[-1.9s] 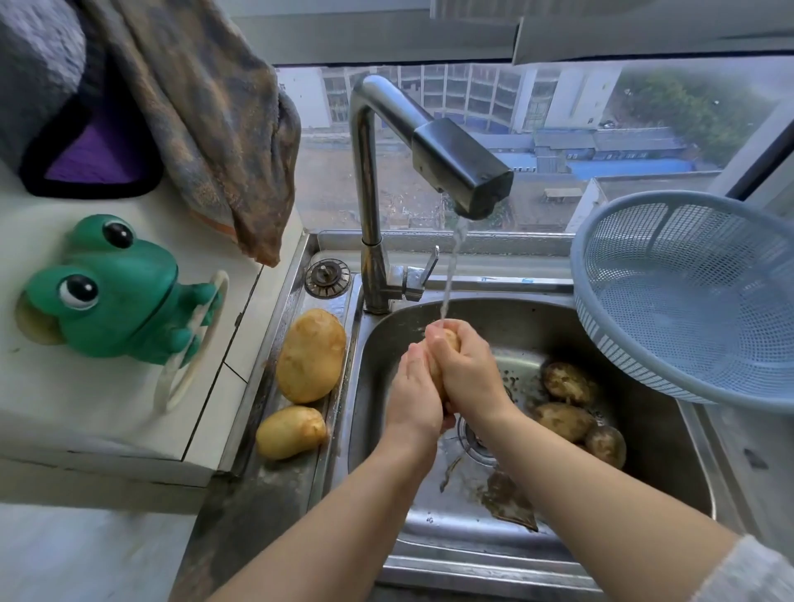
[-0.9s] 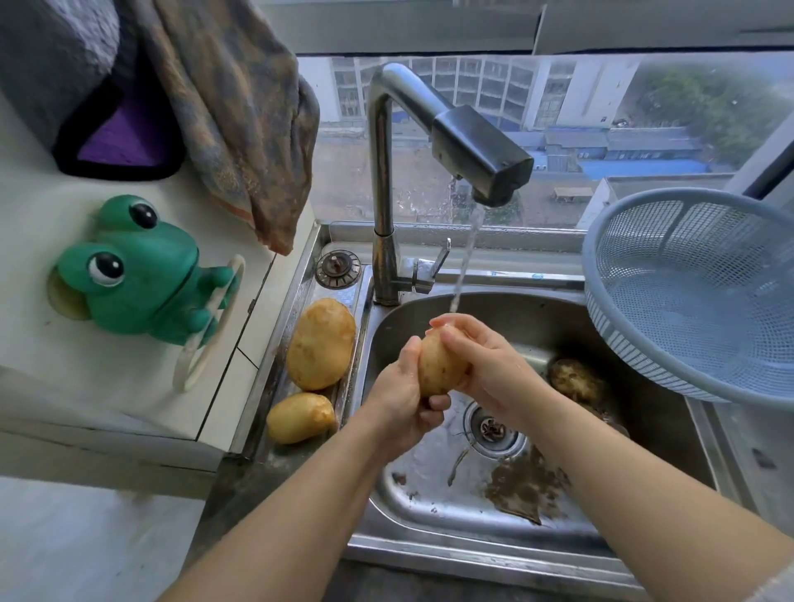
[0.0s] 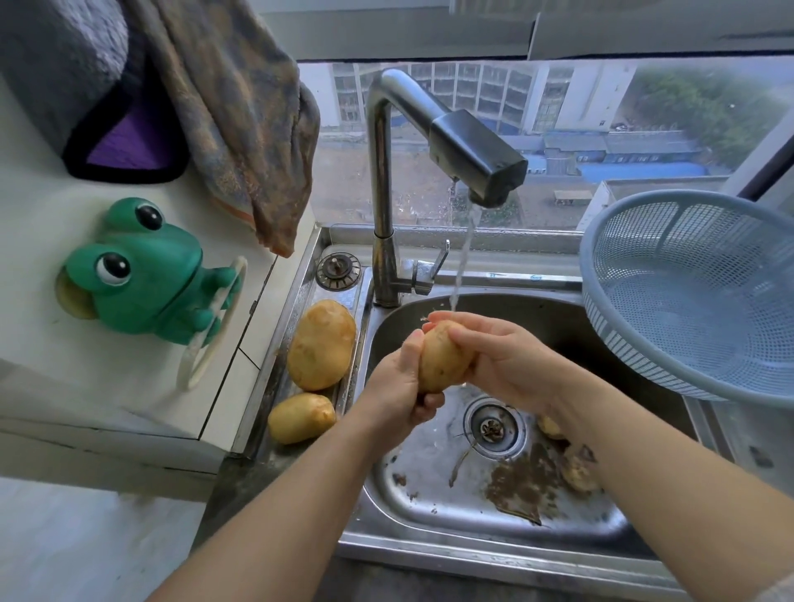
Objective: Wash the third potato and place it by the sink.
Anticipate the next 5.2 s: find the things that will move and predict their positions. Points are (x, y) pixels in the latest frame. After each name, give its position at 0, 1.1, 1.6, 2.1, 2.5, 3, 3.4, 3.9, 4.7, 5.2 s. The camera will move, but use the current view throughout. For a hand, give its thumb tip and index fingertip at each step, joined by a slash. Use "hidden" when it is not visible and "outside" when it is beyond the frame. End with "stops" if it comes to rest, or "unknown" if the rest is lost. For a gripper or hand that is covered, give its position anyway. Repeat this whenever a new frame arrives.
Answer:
oval yellow potato: (444, 356) (431, 346) (441, 349) (429, 348) (446, 357) (441, 358) (449, 357) (453, 334) (469, 346) (448, 334)
left hand: (422, 327)/(444, 356) (411, 321)/(436, 349) (423, 318)/(448, 346) (415, 324)/(452, 353) (426, 326)/(454, 362) (441, 319)/(444, 327) (433, 327)/(458, 324) (465, 330)/(441, 311) (477, 328)/(463, 285) (423, 291)/(446, 297)
right hand: (446, 330)/(425, 321) (438, 311)/(421, 304) (451, 303)/(430, 307) (433, 317)/(422, 305) (454, 306)/(433, 320) (442, 318)/(424, 303) (432, 346)/(437, 312) (479, 295)/(448, 302) (485, 321)/(448, 347) (452, 316)/(446, 312)

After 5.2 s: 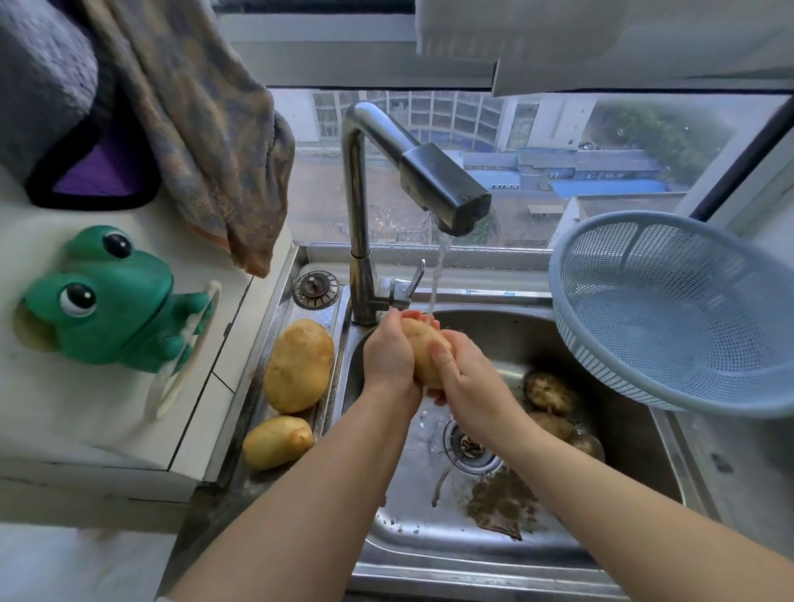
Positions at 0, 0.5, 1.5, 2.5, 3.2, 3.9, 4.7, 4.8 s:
oval yellow potato: (424, 353) (437, 355) (432, 355) (413, 352) (414, 346) (416, 324) stops
left hand: (399, 311)/(422, 316) (426, 321)/(437, 312) (418, 321)/(428, 307) (423, 316)/(438, 335) (389, 309)/(414, 324) (381, 289)/(402, 303) stops
right hand: (428, 336)/(422, 331) (430, 327)/(430, 356) (411, 374)/(431, 319) (398, 372)/(418, 309) (408, 345)/(396, 316) (408, 320)/(403, 291) (414, 322)/(414, 295) (411, 334)/(407, 294)

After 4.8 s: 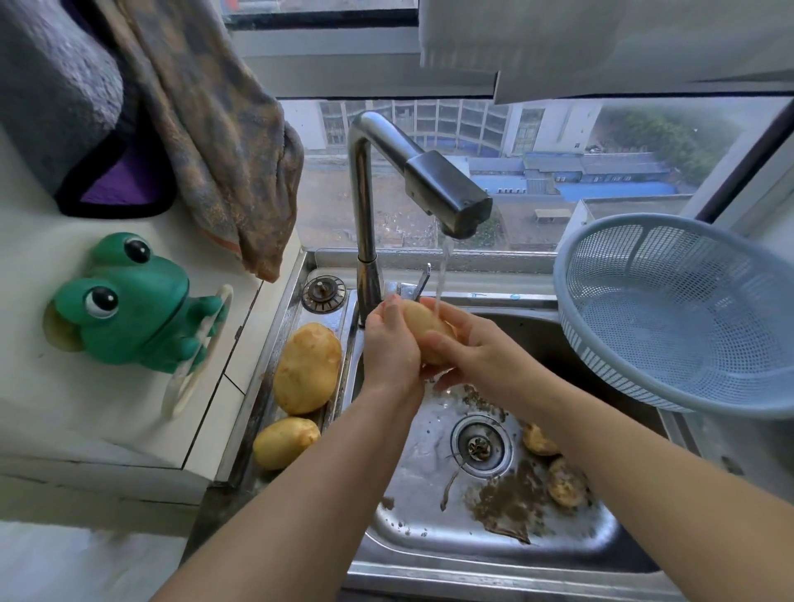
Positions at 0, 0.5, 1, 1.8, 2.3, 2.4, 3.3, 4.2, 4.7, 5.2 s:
oval yellow potato: (426, 330) (441, 336) (433, 344) (430, 338) (415, 342) (423, 351) (427, 354) (445, 356) (440, 370) (442, 362)
left hand: (391, 294)/(410, 303) (434, 287)/(449, 310) (407, 311)/(447, 324) (410, 313)/(437, 311) (397, 304)/(427, 307) (409, 313)/(448, 325) (406, 313)/(440, 326) (429, 318)/(445, 298) (451, 358)/(425, 317) (447, 348)/(432, 308)
right hand: (417, 336)/(413, 296) (435, 301)/(421, 300) (433, 300)/(413, 314) (422, 318)/(416, 304) (403, 332)/(399, 293) (405, 338)/(405, 290) (409, 334)/(412, 312) (456, 305)/(427, 321) (425, 337)/(423, 332) (441, 312)/(426, 320)

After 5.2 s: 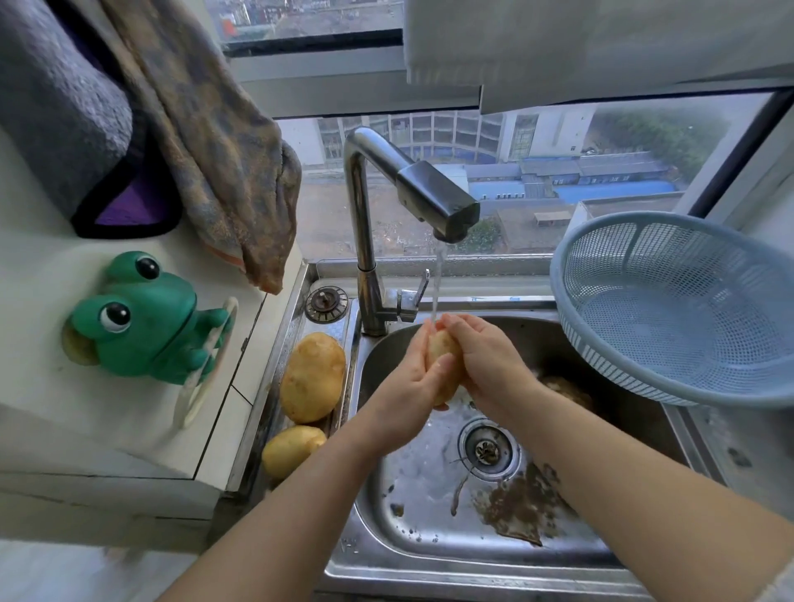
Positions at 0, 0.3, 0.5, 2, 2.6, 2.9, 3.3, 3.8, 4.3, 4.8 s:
oval yellow potato: (443, 365) (434, 368) (439, 363) (430, 349) (422, 356) (433, 356) (427, 348) (427, 339) (402, 344) (401, 355)
left hand: (447, 350)/(431, 313) (426, 340)/(416, 316) (436, 338)/(421, 305) (398, 318)/(419, 335) (395, 323)/(411, 340) (417, 328)/(425, 331) (410, 314)/(413, 327) (442, 317)/(439, 322) (421, 368)/(414, 330) (395, 345)/(405, 349)
right hand: (440, 316)/(426, 324) (421, 337)/(409, 326) (427, 322)/(419, 320) (411, 322)/(413, 317) (420, 336)/(401, 324) (412, 329)/(406, 330) (424, 327)/(404, 317) (442, 284)/(422, 304) (414, 283)/(388, 292) (414, 307)/(390, 328)

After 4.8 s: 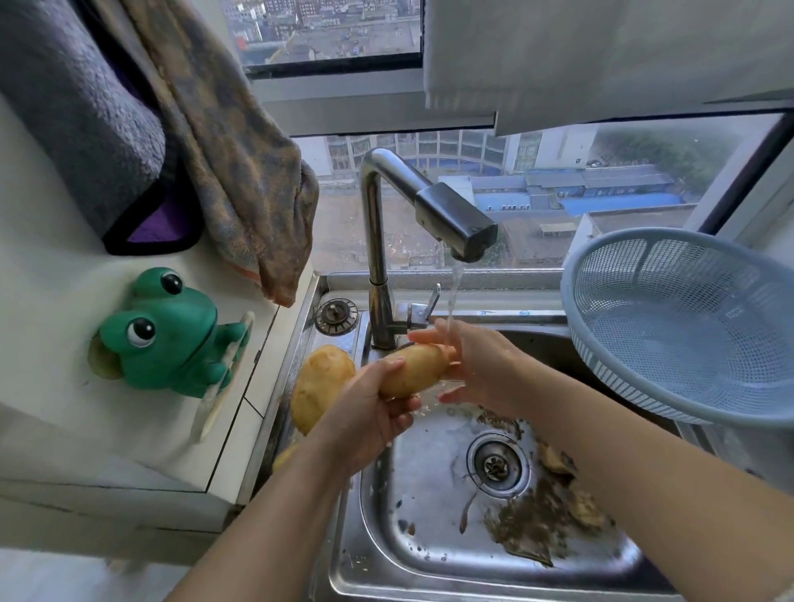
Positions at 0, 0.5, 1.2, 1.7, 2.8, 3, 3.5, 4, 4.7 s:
oval yellow potato: (413, 370) (454, 349) (446, 351) (459, 352) (452, 360) (452, 354) (460, 356) (462, 354) (465, 362)
left hand: (407, 360)/(417, 364) (422, 320)/(449, 330) (439, 328)/(446, 323) (449, 339)/(457, 326) (451, 328)/(441, 313) (426, 319)/(441, 305) (432, 325)/(441, 305) (436, 315)/(449, 304) (421, 311)/(472, 331)
right hand: (427, 322)/(403, 343) (437, 375)/(436, 318) (432, 380)/(427, 329) (440, 381)/(435, 326) (447, 332)/(437, 335) (436, 359)/(441, 327) (455, 356)/(449, 330) (438, 374)/(451, 323) (458, 333)/(432, 346)

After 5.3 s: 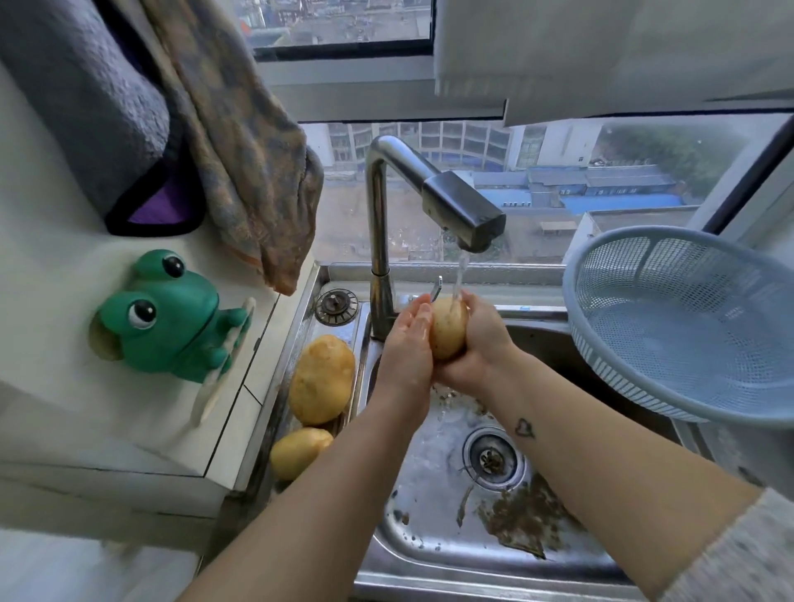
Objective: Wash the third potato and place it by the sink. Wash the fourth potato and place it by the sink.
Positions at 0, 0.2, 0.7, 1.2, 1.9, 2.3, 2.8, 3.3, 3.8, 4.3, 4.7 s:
oval yellow potato: (448, 325) (458, 321) (477, 308) (427, 348) (457, 348) (502, 426) (372, 458) (318, 494) (305, 501) stops
small muddy potato: (578, 497) (578, 497) (578, 497) (578, 497) (578, 497) (578, 497) (578, 497) (578, 497) (577, 497) (576, 498) (548, 492)
left hand: (425, 309)/(437, 293) (436, 300)/(451, 289) (460, 295)/(482, 302) (403, 331)/(409, 311) (441, 319)/(468, 327) (461, 451)/(463, 434) (370, 480)/(368, 422) (312, 543)/(312, 486) (477, 473)/(473, 445) (514, 476)/(502, 456) (492, 460)/(483, 446)
right hand: (448, 289)/(409, 305) (463, 287)/(426, 300) (485, 291)/(459, 294) (449, 295)/(413, 309) (448, 368)/(446, 307) (490, 453)/(487, 403) (345, 484)/(366, 439) (313, 520)/(318, 474) (488, 483)/(494, 470) (573, 491)/(556, 482) (548, 511)/(523, 477)

